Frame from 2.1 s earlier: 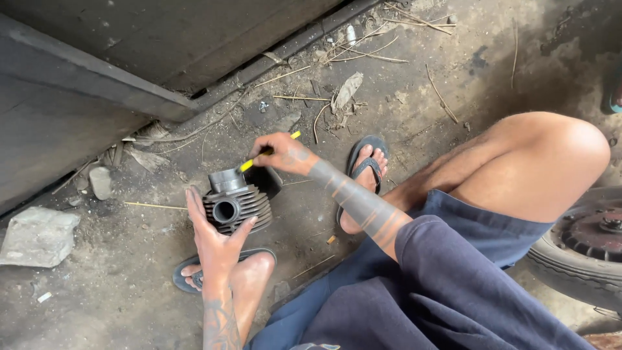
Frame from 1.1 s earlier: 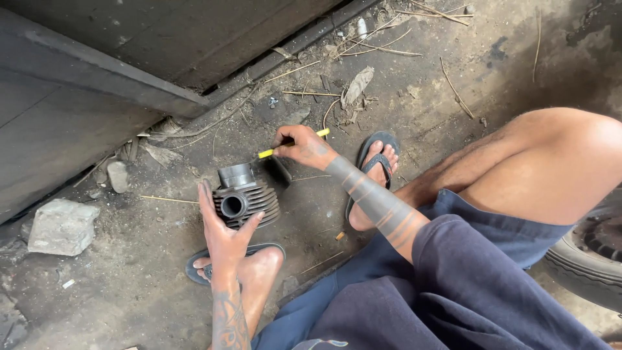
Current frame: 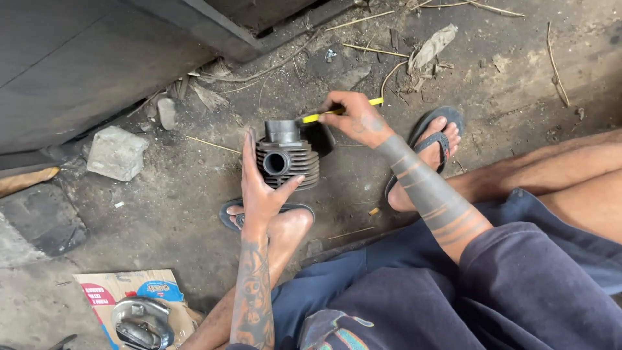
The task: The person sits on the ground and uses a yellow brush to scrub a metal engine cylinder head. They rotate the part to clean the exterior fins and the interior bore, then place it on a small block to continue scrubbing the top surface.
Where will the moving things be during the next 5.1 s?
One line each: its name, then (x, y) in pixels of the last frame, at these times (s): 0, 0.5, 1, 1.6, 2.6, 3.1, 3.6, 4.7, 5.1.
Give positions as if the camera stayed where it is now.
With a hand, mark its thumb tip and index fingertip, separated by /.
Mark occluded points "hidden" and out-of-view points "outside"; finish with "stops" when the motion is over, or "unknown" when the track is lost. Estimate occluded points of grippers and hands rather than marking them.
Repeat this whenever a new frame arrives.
yellow scrub brush: (341, 110) (330, 113) (320, 117) (322, 122) (355, 113) (340, 120) (355, 126) (378, 148) (358, 143)
left hand: (306, 180)/(246, 133) (305, 179)/(245, 134) (305, 179)/(243, 136) (304, 180)/(243, 136) (305, 181)/(249, 135) (306, 183)/(247, 137) (306, 182)/(255, 136) (263, 177)/(270, 145) (260, 175)/(269, 144)
right hand: (319, 120)/(322, 115) (302, 124)/(303, 122) (293, 130)/(295, 131) (298, 134)/(299, 130) (329, 128)/(328, 124) (319, 131)/(319, 126) (338, 130)/(335, 126) (355, 150)/(353, 144) (343, 149)/(342, 145)

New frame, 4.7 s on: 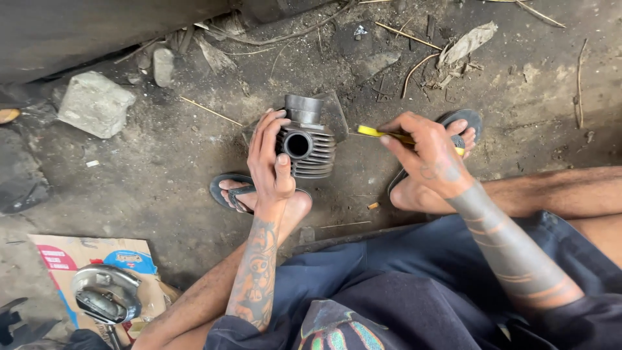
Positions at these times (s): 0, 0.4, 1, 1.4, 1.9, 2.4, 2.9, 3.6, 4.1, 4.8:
finned metal engine cylinder: (305, 138) (308, 134) (317, 128) (317, 126) (308, 132) (303, 131) (299, 133) (296, 133) (291, 138) (290, 136)
yellow scrub brush: (409, 140) (383, 131) (354, 131) (352, 127) (351, 131) (355, 124) (357, 124) (352, 122) (365, 124) (348, 127)
left hand: (284, 156)/(291, 118) (281, 153)/(289, 118) (282, 149)/(292, 119) (280, 147)/(293, 117) (265, 151)/(283, 121) (255, 148)/(276, 119) (252, 148)/(273, 117) (247, 149)/(270, 118) (235, 149)/(263, 120) (236, 148)/(262, 117)
right hand: (383, 138)/(382, 131) (365, 135)/(365, 130) (341, 136)/(340, 132) (339, 135)/(337, 130) (337, 138)/(335, 134) (339, 133)/(337, 129) (340, 130)/(339, 126) (340, 130)/(340, 127) (343, 128)/(344, 125) (332, 132)/(331, 129)

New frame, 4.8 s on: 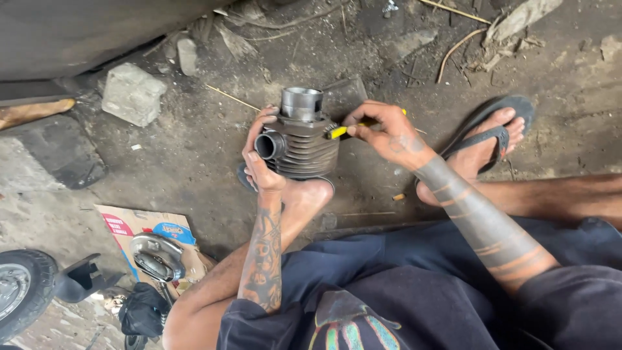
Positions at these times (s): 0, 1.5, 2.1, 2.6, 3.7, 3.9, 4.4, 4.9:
finned metal engine cylinder: (301, 136) (309, 139) (315, 138) (308, 135) (307, 133) (309, 134) (307, 136) (303, 136)
yellow scrub brush: (367, 122) (376, 120) (370, 150) (363, 151) (359, 148) stops
left hand: (245, 151)/(275, 115) (261, 152)/(283, 118) (267, 149)/(286, 116) (264, 148)/(285, 113) (264, 150)/(282, 113) (263, 153)/(280, 116) (257, 154)/(276, 117) (254, 156)/(274, 118)
right hand: (349, 128)/(349, 125) (363, 119)/(362, 114) (362, 130)/(357, 119) (360, 138)/(353, 117) (351, 131)/(343, 113) (352, 131)/(344, 115) (351, 133)/(343, 116) (347, 135)/(339, 118)

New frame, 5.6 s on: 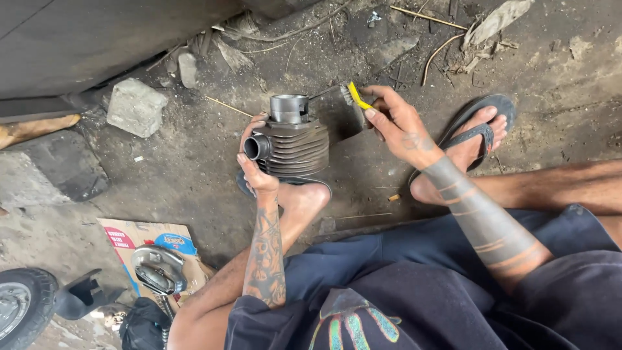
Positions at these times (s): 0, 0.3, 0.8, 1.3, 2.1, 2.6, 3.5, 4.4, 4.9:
finned metal engine cylinder: (292, 139) (295, 144) (304, 143) (309, 147) (314, 150) (311, 147) (316, 144) (304, 164) (311, 141)
yellow scrub brush: (382, 119) (355, 120) (376, 110) (379, 131) (361, 130) (441, 148) (341, 100) (337, 138) (327, 134)
left hand: (236, 156)/(263, 124) (243, 157)/(271, 125) (263, 158)/(285, 122) (272, 153)/(294, 121) (281, 149)/(304, 117) (274, 146)/(299, 114) (324, 156)/(300, 121) (283, 200)/(276, 170) (276, 166)/(279, 144)
right hand: (369, 110)/(362, 93) (341, 122)/(332, 118) (356, 120)/(349, 117) (359, 131)/(348, 127) (345, 125)/(326, 125) (406, 145)/(408, 148) (310, 103)/(335, 97) (298, 153)/(336, 126) (298, 158)/(322, 131)

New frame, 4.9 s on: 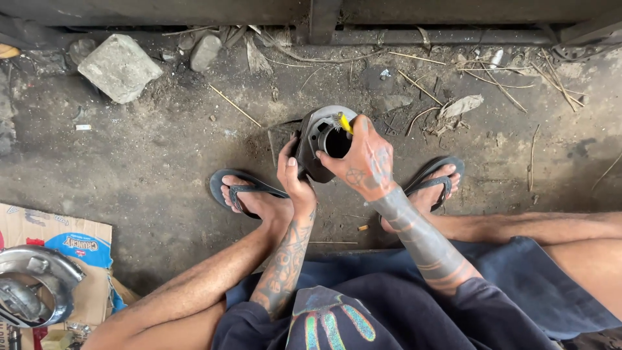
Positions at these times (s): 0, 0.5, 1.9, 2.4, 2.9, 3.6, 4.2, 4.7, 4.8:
yellow scrub brush: (357, 137) (344, 138) (447, 114) (385, 142) (414, 89) (385, 99) (362, 104) (342, 98) (344, 99)
left hand: (290, 159)/(294, 140) (296, 160)/(291, 144) (267, 192)/(268, 147) (315, 189)/(322, 132) (310, 187)/(319, 145) (303, 195)/(318, 144) (292, 207)/(306, 154) (286, 214)/(301, 162) (283, 214)/(299, 164)
right hand: (321, 154)/(351, 134) (310, 155)/(340, 135) (438, 108)/(415, 102) (374, 151)/(371, 151) (394, 106)/(399, 110) (374, 118)/(375, 121) (359, 106)/(361, 112) (326, 106)/(337, 108) (329, 109)/(332, 113)

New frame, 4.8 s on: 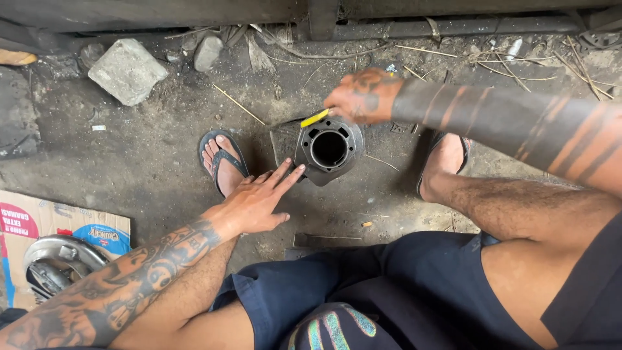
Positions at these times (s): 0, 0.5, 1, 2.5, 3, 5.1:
yellow scrub brush: (347, 100) (366, 112) (404, 180) (383, 153) (385, 143) (298, 101)
left hand: (284, 217)/(301, 167) (288, 212)/(304, 162) (285, 212)/(300, 167) (279, 216)/(289, 170) (280, 213)/(294, 170) (266, 219)/(269, 188)
right hand: (332, 111)/(336, 115) (362, 117)/(364, 121) (395, 168)/(392, 167) (377, 142)/(374, 144) (376, 136)/(373, 145) (311, 121)/(332, 119)

